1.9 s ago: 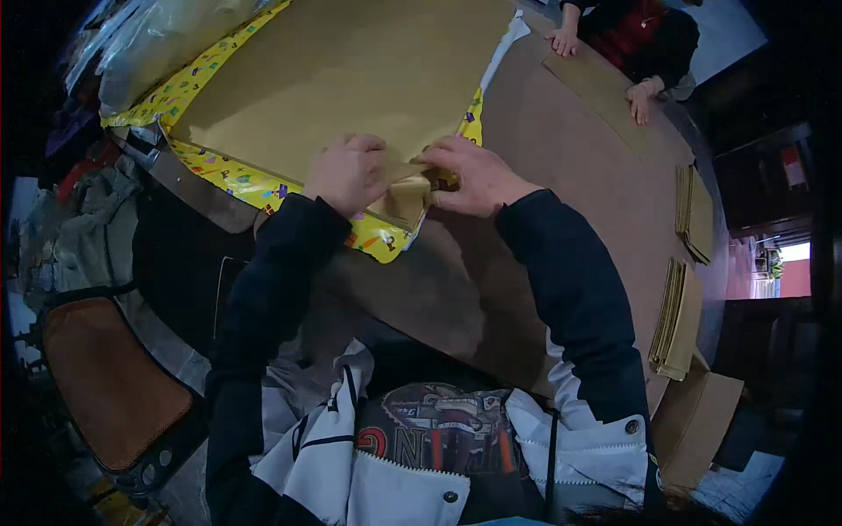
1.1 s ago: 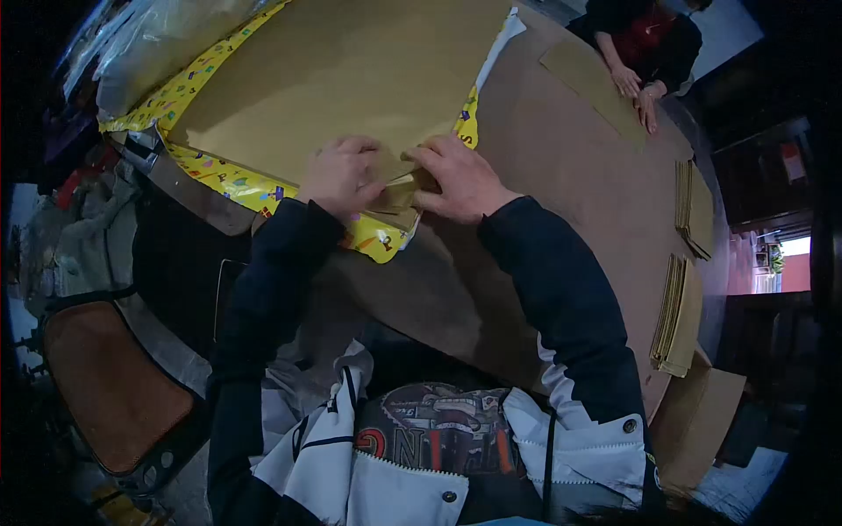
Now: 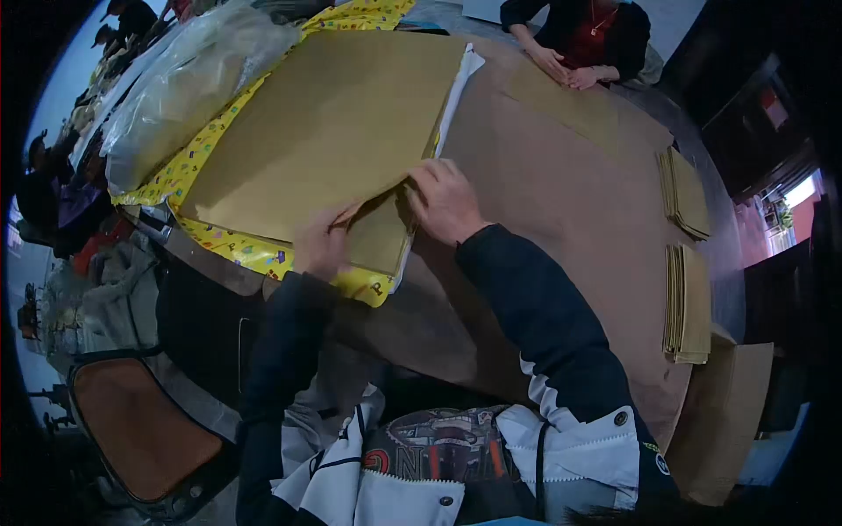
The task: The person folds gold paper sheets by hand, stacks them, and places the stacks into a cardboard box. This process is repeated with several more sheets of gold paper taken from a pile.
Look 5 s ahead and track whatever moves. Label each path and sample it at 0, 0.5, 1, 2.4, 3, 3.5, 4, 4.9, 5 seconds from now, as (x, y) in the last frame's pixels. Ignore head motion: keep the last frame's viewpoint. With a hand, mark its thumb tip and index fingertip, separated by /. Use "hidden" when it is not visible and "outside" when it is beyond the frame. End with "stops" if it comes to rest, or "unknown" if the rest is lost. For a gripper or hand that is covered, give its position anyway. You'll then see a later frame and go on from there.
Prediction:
large gold paper sheet: (329, 129) (348, 144) (357, 198) (622, 283) (607, 313) (577, 291) (640, 318) stops
stack of folded gold papers: (688, 304) (688, 304) (688, 304) (688, 304) (688, 304) (676, 308) (645, 296) (634, 314) (633, 316)
left hand: (341, 223)/(351, 203) (380, 278)/(395, 259) (304, 260)/(309, 229) (115, 64)/(179, 16) (435, 112)/(441, 116) (443, 143)/(444, 152) (560, 140)/(543, 126) (682, 276)/(671, 271) (685, 277)/(676, 273)
right hand: (411, 191)/(411, 171) (465, 126)/(469, 151) (488, 171)/(493, 186) (791, 326)/(787, 295) (731, 246)/(719, 256) (700, 259)/(698, 262) (708, 357)/(704, 366) (699, 348)/(713, 347) (697, 351)/(712, 354)

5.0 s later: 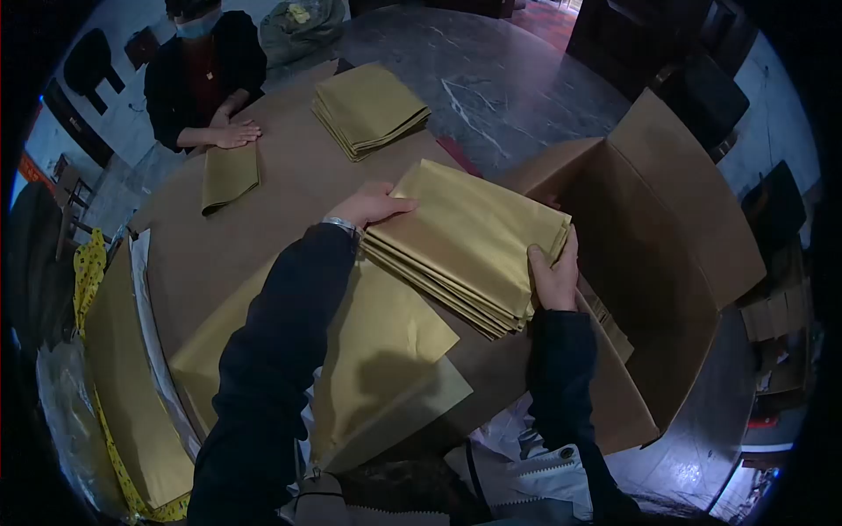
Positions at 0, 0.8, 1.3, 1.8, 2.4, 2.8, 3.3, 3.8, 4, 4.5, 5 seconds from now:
large gold paper sheet: (355, 352) (355, 352) (355, 352) (355, 352) (355, 352) (355, 352) (355, 352) (355, 352) (355, 352) (355, 352) (290, 387)
stack of folded gold papers: (468, 243) (470, 269) (494, 258) (480, 273) (467, 298) (477, 202) (479, 207) (472, 209) (472, 211) (467, 213) (462, 216)
left hand: (418, 202)/(412, 205) (429, 226)/(415, 213) (428, 248)/(435, 214) (430, 262)/(433, 227) (389, 227)/(403, 221) (400, 176)/(403, 166) (388, 149)/(409, 156) (416, 190)/(369, 173) (390, 195)/(360, 175) (224, 423)/(215, 396) (270, 484)/(251, 466)
right hand: (535, 248)/(567, 219) (540, 287)/(579, 266) (560, 312)/(645, 284) (545, 321)/(562, 286) (567, 300)/(557, 299) (540, 248)/(548, 233) (520, 249)/(526, 240) (499, 250)/(508, 244) (501, 253)/(505, 245) (518, 267)/(535, 259) (462, 276)/(461, 251)

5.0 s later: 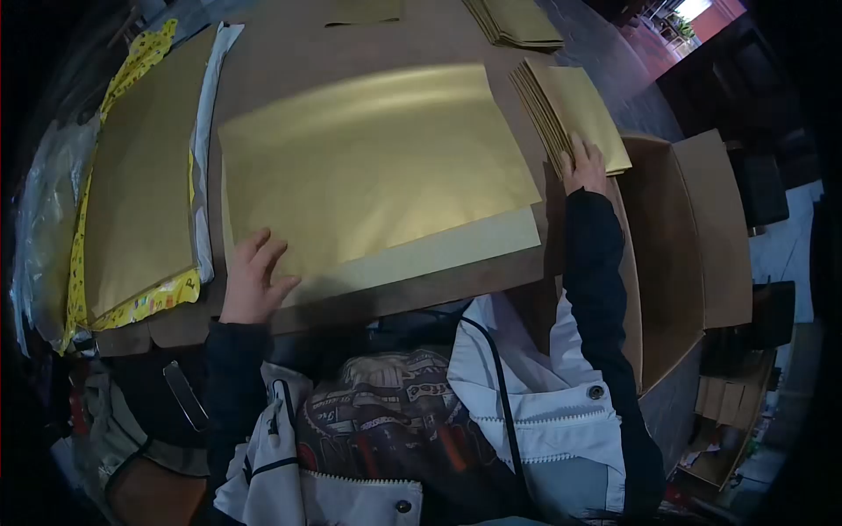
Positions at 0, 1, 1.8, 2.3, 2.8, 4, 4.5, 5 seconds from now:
large gold paper sheet: (371, 178) (353, 174) (383, 182) (389, 186) (385, 190) (357, 189) (338, 194) (346, 188)
left hand: (290, 279)/(280, 248) (295, 273)/(299, 262) (289, 280)/(295, 273) (281, 290)/(286, 283) (283, 292)/(287, 284) (212, 302)/(209, 289) (224, 301)/(224, 290) (250, 315)/(247, 283)
right hand: (566, 151)/(574, 132) (498, 216)/(490, 194) (419, 301)/(415, 280) (425, 284)/(425, 260) (429, 281)/(429, 257) (427, 275)/(419, 255) stops

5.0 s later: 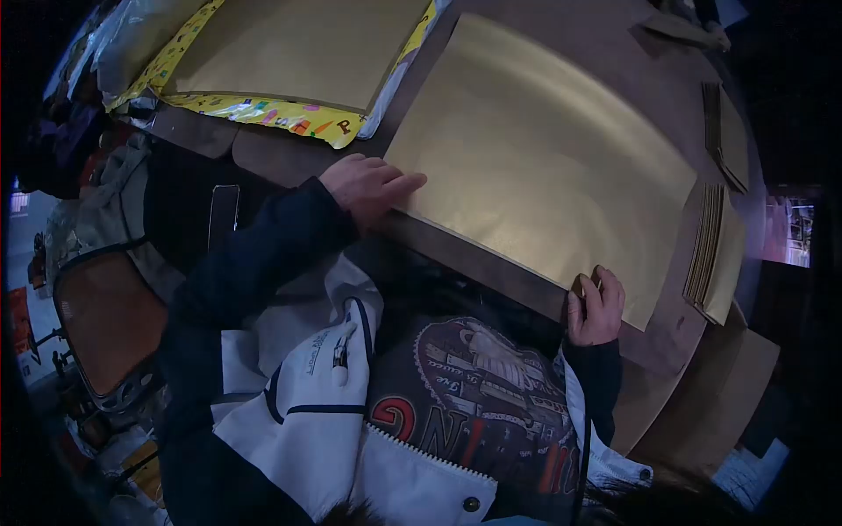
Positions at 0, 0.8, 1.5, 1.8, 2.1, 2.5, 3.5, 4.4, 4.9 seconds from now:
large gold paper sheet: (546, 164) (546, 167) (547, 168) (550, 172) (550, 171) (551, 172) (557, 176) (604, 215) (589, 199)
left hand: (390, 209)/(417, 176) (396, 205)/(409, 194) (391, 211)/(405, 203) (388, 212)/(405, 202) (389, 212)/(406, 205) (390, 209)/(405, 202) (452, 255)/(466, 241) (479, 247)/(497, 224) (476, 240)/(488, 216)
right hand: (576, 296)/(585, 277) (577, 294)/(587, 277) (575, 296)/(585, 279) (575, 296)/(586, 279) (577, 295)/(588, 278) (575, 293)/(585, 278) (572, 293)/(584, 276) (573, 307)/(588, 294) (597, 308)/(608, 299)

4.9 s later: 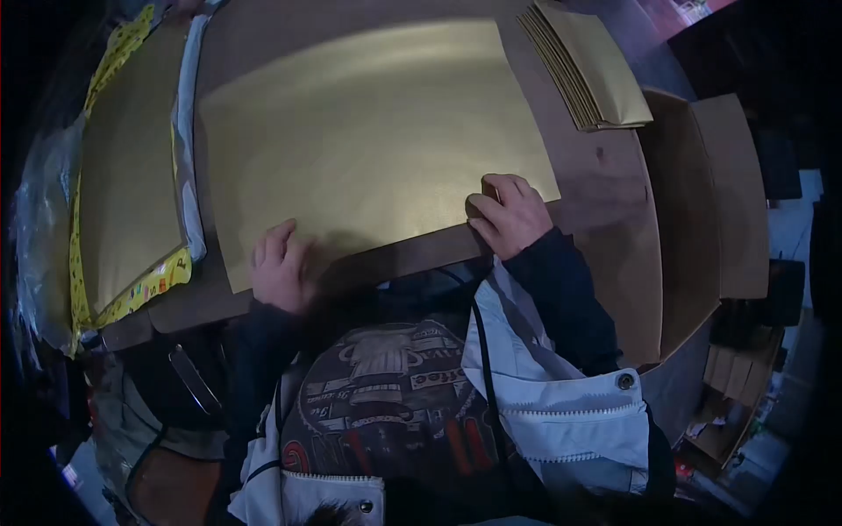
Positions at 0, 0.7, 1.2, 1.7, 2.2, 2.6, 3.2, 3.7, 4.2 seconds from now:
large gold paper sheet: (375, 145) (343, 141) (338, 138) (312, 133) (312, 136) (347, 134) (337, 138) (294, 140) (283, 163)
left hand: (317, 260)/(308, 237) (327, 271)/(315, 227) (326, 268)/(317, 230) (326, 264)/(314, 228) (327, 267)/(313, 226) (328, 271)/(318, 230) (329, 270)/(318, 231) (327, 266)/(313, 231) (319, 281)/(308, 261)
right hand: (475, 221)/(478, 205) (319, 105)/(326, 68) (400, 46)/(423, 24) (214, 128)/(226, 88) (223, 118)/(231, 84) (346, 52)/(365, 25) (384, 37)/(419, 14) (197, 139)/(205, 101) (224, 223)/(207, 186)

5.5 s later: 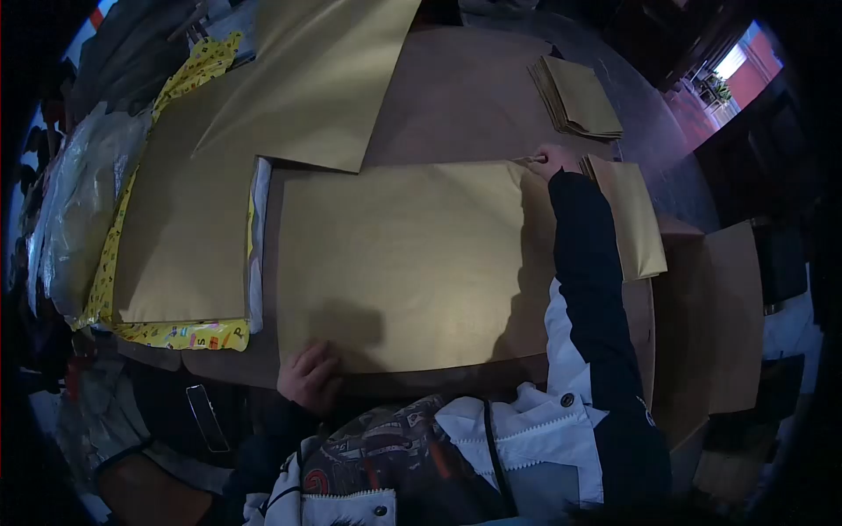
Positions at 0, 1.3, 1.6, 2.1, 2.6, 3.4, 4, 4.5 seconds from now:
large gold paper sheet: (414, 267) (607, 104) (594, 298) (488, 323) (491, 331) (488, 245) (494, 249) (489, 266)
right hand: (529, 166)/(537, 159) (680, 174)/(695, 157) (684, 265)/(690, 258) (577, 367)/(575, 357) (570, 345)/(565, 335) (583, 289)/(581, 296) (586, 291)/(586, 299) (579, 301)/(584, 309)

